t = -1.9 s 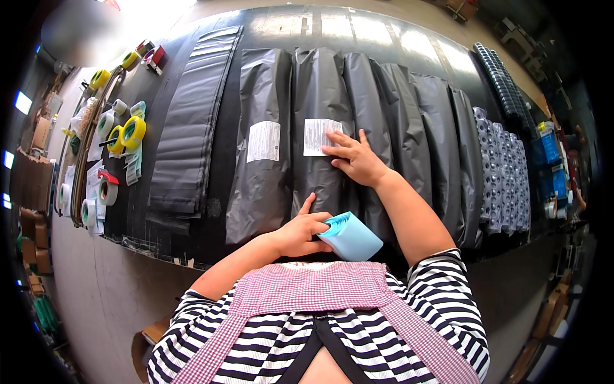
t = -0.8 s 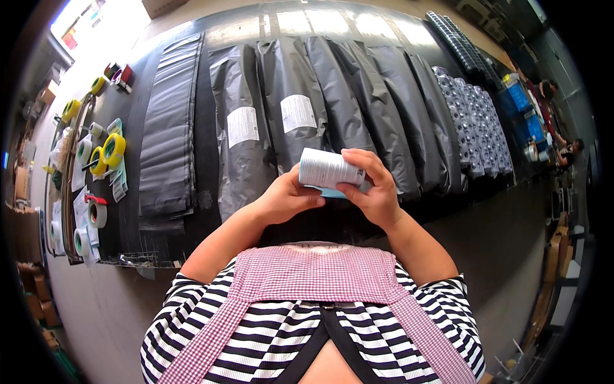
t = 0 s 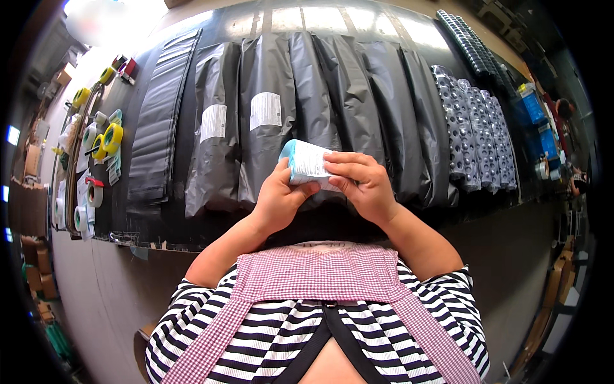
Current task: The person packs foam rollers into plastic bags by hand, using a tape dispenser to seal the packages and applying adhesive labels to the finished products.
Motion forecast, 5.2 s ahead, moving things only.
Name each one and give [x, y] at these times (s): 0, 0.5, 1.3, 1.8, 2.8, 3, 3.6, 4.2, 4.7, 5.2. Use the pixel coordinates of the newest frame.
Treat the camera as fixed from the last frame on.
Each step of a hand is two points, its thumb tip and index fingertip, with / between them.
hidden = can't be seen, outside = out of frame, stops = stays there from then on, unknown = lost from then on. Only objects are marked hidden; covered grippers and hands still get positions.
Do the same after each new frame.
roll of white labels on blue backing: [310, 163] [368, 183] [360, 185] [360, 185] [367, 147] [364, 146] [401, 181] [396, 199] [398, 203] [395, 170]
white printed label: [312, 161] [341, 45] [314, 108] stops
white printed label: hidden hidden hidden hidden [372, 145] [369, 144] [423, 43] [361, 115] stops
left hand: [315, 189]/[317, 175] [352, 210]/[346, 199] [349, 208]/[349, 201] [349, 205]/[347, 197] [360, 170]/[361, 152] [361, 168]/[363, 150] [388, 204]/[388, 193] [380, 214]/[383, 209] [380, 217]/[384, 210] [390, 177]/[391, 167]
right hand: [333, 177]/[329, 166] [358, 64]/[350, 56] [324, 130]/[319, 118] [329, 123]/[316, 108] [379, 172]/[384, 140] [379, 169]/[379, 144] [436, 59]/[426, 59] [368, 136]/[360, 123] [350, 123]/[342, 109] [431, 171]/[428, 152]

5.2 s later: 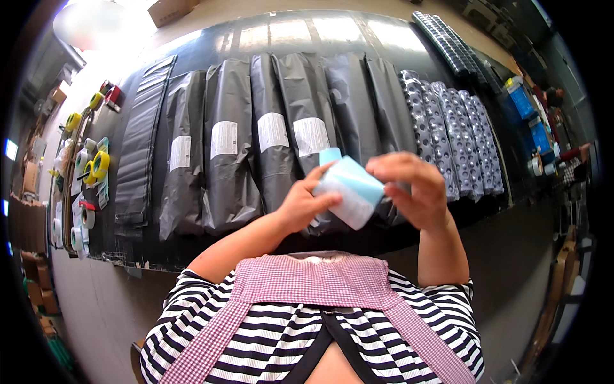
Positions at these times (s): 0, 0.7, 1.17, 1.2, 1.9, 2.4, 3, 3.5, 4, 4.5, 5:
roll of white labels on blue backing: [347, 192] [346, 189] [374, 207] [380, 211] [396, 218] [396, 217] [386, 168] [394, 179] [395, 190] [417, 222] [414, 221]
white printed label: hidden [347, 189] [414, 146] [434, 124] [361, 127] [356, 127] [362, 127] stops
white printed label: hidden hidden hidden hidden hidden hidden hidden [396, 178] [417, 143] [405, 130] [397, 139]
left hand: [340, 200]/[344, 189] [334, 208]/[341, 198] [349, 231]/[355, 221] [353, 233]/[359, 224] [386, 237]/[387, 230] [387, 236]/[388, 227] [374, 167]/[377, 169] [384, 200]/[388, 185] [378, 216]/[388, 204] [404, 238]/[409, 232] [403, 238]/[408, 232]
right hand: [372, 196]/[364, 176] [352, 211]/[356, 187] [434, 127]/[424, 135] [446, 112]/[436, 119] [365, 143]/[358, 134] [347, 137]/[343, 121] [396, 214]/[394, 194] [407, 192]/[407, 170] [435, 123]/[428, 130] [408, 147]/[407, 133] [408, 167]/[401, 156]

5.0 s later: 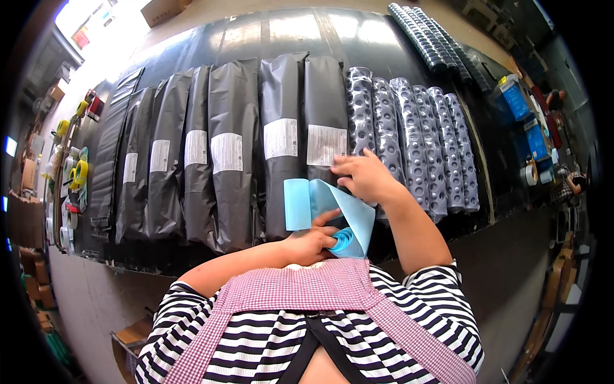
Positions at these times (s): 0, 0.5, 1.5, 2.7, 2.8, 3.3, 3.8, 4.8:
roll of white labels on blue backing: [345, 240] [345, 236] [300, 255] [375, 126] [373, 127] [367, 131] [367, 131] hidden
blue backing paper strip: [317, 199] [317, 196] [333, 262] [414, 263] [433, 254] hidden hidden hidden
left hand: [329, 258]/[336, 252] [328, 255]/[334, 247] [296, 243]/[301, 245] [368, 129]/[362, 107] [356, 134]/[350, 110] [265, 225]/[261, 203] [160, 250]/[157, 239] [90, 270]/[89, 266]
right hand: [339, 179]/[332, 166] [317, 167]/[309, 149] [319, 234]/[314, 247] [430, 291]/[425, 284] [442, 276]/[442, 265] [407, 241]/[401, 244] [284, 257]/[286, 260] [88, 254]/[88, 252]

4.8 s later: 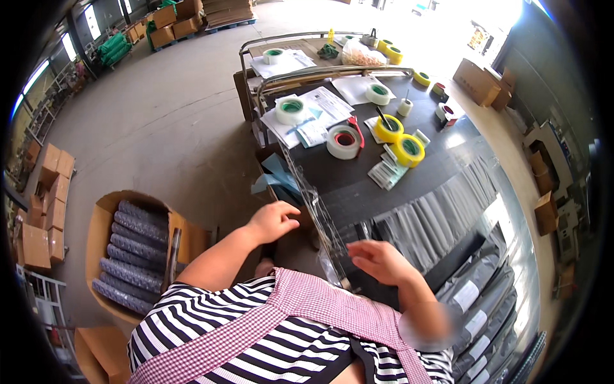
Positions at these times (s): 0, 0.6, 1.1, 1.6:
pale blue sheet of small stickers: [313, 132] [317, 116] [328, 101] [316, 89]
left hand: [295, 225]/[297, 214] [306, 142]/[307, 115] [294, 139]/[302, 120] [291, 138]/[299, 121]
right hand: [356, 260]/[351, 248] [330, 121]/[336, 118] [345, 118]/[346, 121] [333, 107]/[332, 111]

